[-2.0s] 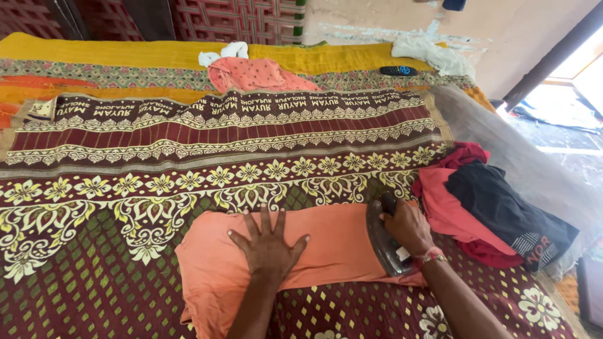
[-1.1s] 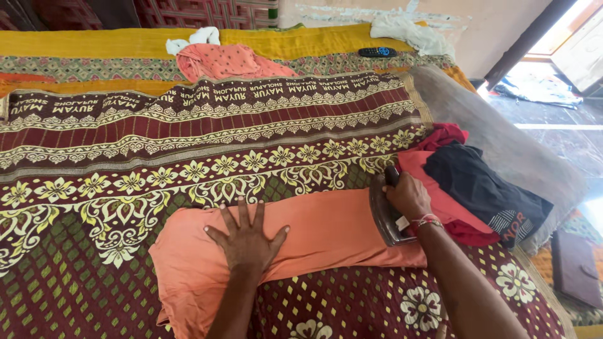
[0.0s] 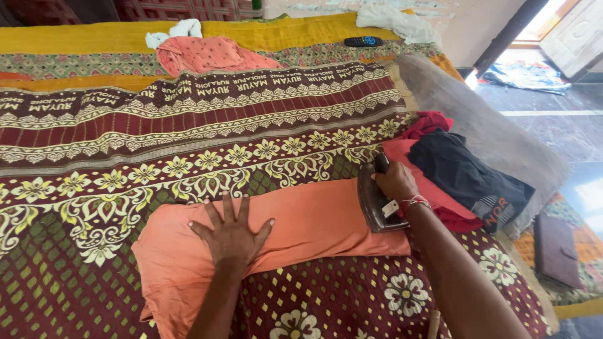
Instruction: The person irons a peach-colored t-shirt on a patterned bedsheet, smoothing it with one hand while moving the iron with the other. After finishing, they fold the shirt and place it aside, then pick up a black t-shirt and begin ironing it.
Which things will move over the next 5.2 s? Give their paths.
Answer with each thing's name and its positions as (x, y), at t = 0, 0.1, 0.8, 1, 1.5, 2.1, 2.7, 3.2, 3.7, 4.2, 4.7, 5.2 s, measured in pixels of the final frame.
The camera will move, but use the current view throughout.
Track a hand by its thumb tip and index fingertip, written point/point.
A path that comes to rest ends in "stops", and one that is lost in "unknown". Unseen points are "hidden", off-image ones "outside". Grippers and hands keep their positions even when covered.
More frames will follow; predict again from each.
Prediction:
black and steel clothes iron: (379, 196) (381, 199) (385, 257) (348, 248) (312, 215) (352, 277) (414, 280) (426, 269) (399, 276) (310, 232) (296, 223) (302, 231)
plain peach t-shirt: (259, 235) (259, 235) (259, 235) (259, 235) (259, 235) (259, 235) (259, 235) (246, 235) (224, 244) (213, 255) stops
left hand: (271, 221)/(243, 195) (271, 222)/(242, 197) (269, 222)/(240, 196) (264, 221)/(241, 198) (262, 222)/(244, 197) (261, 219)/(241, 194) (388, 254)/(386, 221) (358, 220)/(367, 201) (275, 251)/(276, 237) (236, 271)/(223, 263) (257, 224)/(252, 201) (253, 228)/(250, 203)
right hand: (373, 176)/(385, 175) (376, 178)/(388, 176) (377, 241)/(388, 253) (345, 227)/(351, 241) (304, 188)/(311, 196) (350, 255)/(354, 267) (460, 295)/(433, 276) (473, 280)/(448, 264) (430, 272)/(409, 261) (315, 200)/(308, 208) (286, 197)/(293, 205) (294, 199)/(301, 212)

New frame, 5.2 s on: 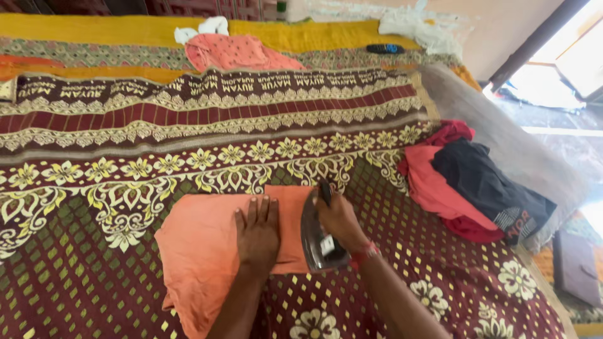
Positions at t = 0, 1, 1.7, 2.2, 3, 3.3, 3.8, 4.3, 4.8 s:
black and steel clothes iron: (322, 229) (299, 210) (319, 204) (298, 206) (302, 270) (318, 270) (310, 267) (321, 270) (329, 232)
left hand: (273, 223)/(271, 199) (265, 220)/(254, 194) (269, 227)/(248, 197) (257, 221)/(239, 198) (259, 214)/(264, 203) (272, 219)/(269, 206) (262, 217)/(264, 202) (262, 217)/(264, 200) (277, 219)/(270, 204)
right hand: (316, 198)/(322, 211) (286, 197)/(291, 194) (305, 200)/(306, 184) (284, 203)/(284, 193) (295, 273)/(280, 259) (309, 272)/(293, 254) (298, 271)/(282, 253) (307, 261)/(302, 242) (327, 199)/(327, 213)

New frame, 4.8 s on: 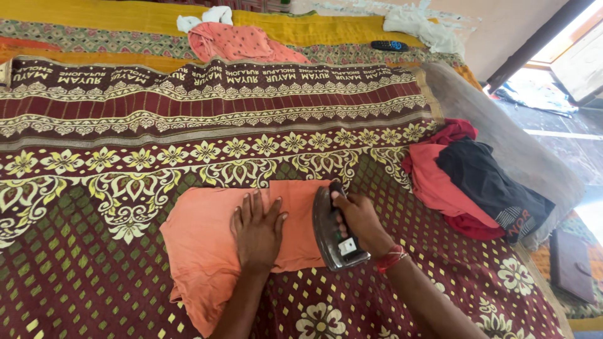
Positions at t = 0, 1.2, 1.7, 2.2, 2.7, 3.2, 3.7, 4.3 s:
black and steel clothes iron: (336, 228) (333, 202) (334, 231) (323, 215) (315, 232) (290, 214) (308, 263) (337, 205)
left hand: (284, 214)/(277, 198) (282, 213)/(275, 197) (277, 214)/(270, 199) (275, 214)/(268, 197) (267, 216)/(263, 195) (260, 212)/(254, 193) (272, 213)/(265, 194) (278, 216)/(274, 200)
right hand: (335, 194)/(335, 209) (333, 171)/(334, 185) (330, 198)/(333, 212) (317, 182)/(321, 198) (307, 198)/(310, 215) (278, 181)/(286, 197) (302, 232)/(308, 240) (334, 171)/(337, 186)

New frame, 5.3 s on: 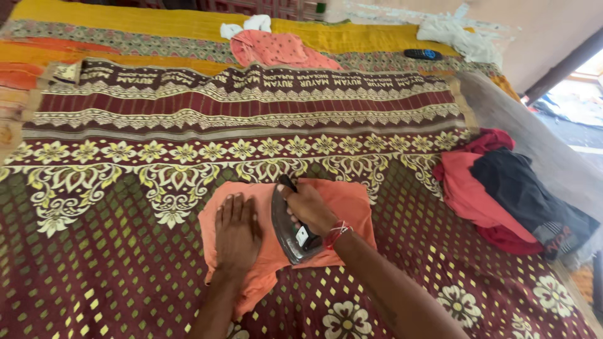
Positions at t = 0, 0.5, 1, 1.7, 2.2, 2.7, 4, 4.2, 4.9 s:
black and steel clothes iron: (295, 222) (283, 240) (258, 215) (247, 218) (243, 275) (279, 322) (365, 299) (387, 286) (399, 276)
plain peach t-shirt: (281, 232) (281, 232) (281, 232) (281, 232) (281, 232) (289, 238) (313, 232) (313, 226) (343, 229)
left hand: (254, 214)/(249, 196) (247, 223)/(239, 201) (232, 220)/(209, 195) (212, 215)/(195, 194) (204, 207)/(203, 189) (243, 222)/(201, 199) (270, 212)/(254, 198) (286, 210)/(270, 192) (357, 224)/(355, 207)
right hand: (281, 185)/(287, 201) (270, 205)/(275, 220) (243, 180)/(252, 196) (233, 181)/(239, 197) (228, 234)/(235, 249) (280, 289)/(281, 301) (384, 269)/(367, 278) (402, 263)/(384, 261) (412, 247)/(396, 251)

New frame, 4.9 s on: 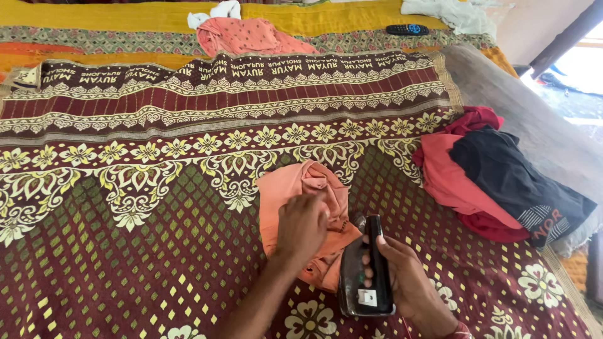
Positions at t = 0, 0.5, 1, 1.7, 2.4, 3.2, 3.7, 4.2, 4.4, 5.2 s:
black and steel clothes iron: (366, 269) (384, 252) (318, 238) (327, 278) (318, 290) (310, 265) (317, 248) (326, 257) (330, 272) (321, 288)
plain peach t-shirt: (306, 221) (304, 223) (302, 223) (294, 264) (298, 268) stops
left hand: (324, 216)/(324, 197) (346, 289)/(346, 259) (274, 190)/(254, 171) (283, 298)/(268, 235) (296, 202)/(300, 201) (269, 215)/(260, 216) (285, 245)/(282, 224) (294, 265)/(272, 230) (298, 272)/(272, 231) outside/(257, 259)
right hand: (379, 238)/(364, 242) (404, 226)/(390, 224) (314, 210)/(310, 209) (323, 242)/(319, 248) (313, 266)/(312, 271) (309, 241)/(304, 243) (315, 217)/(315, 230) (322, 221)/(322, 233) (328, 238)/(327, 250) (322, 251)/(321, 263)

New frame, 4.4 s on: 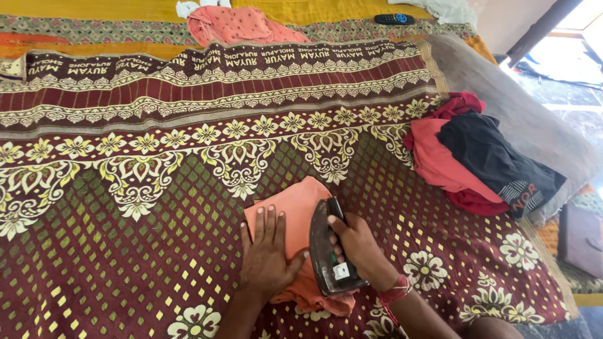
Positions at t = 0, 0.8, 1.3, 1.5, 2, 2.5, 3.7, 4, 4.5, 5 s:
black and steel clothes iron: (334, 248) (327, 263) (324, 221) (331, 249) (309, 233) (329, 222) (303, 260) (277, 236) (293, 244) (305, 222)
left hand: (304, 250)/(277, 213) (305, 312)/(266, 239) (304, 310)/(265, 238) (306, 312)/(265, 240) (305, 311)/(261, 240) (304, 309)/(260, 240) (280, 280)/(246, 237) (271, 280)/(236, 240) (273, 289)/(248, 238) (273, 284)/(265, 242)
right hand: (331, 216)/(331, 228) (327, 229)/(326, 240) (327, 190)/(326, 200) (329, 218)/(330, 227) (302, 211)/(302, 197) (322, 189)/(324, 200) (296, 228)/(296, 238) (267, 206)/(267, 215) (282, 211)/(282, 222) (294, 191)/(297, 190)

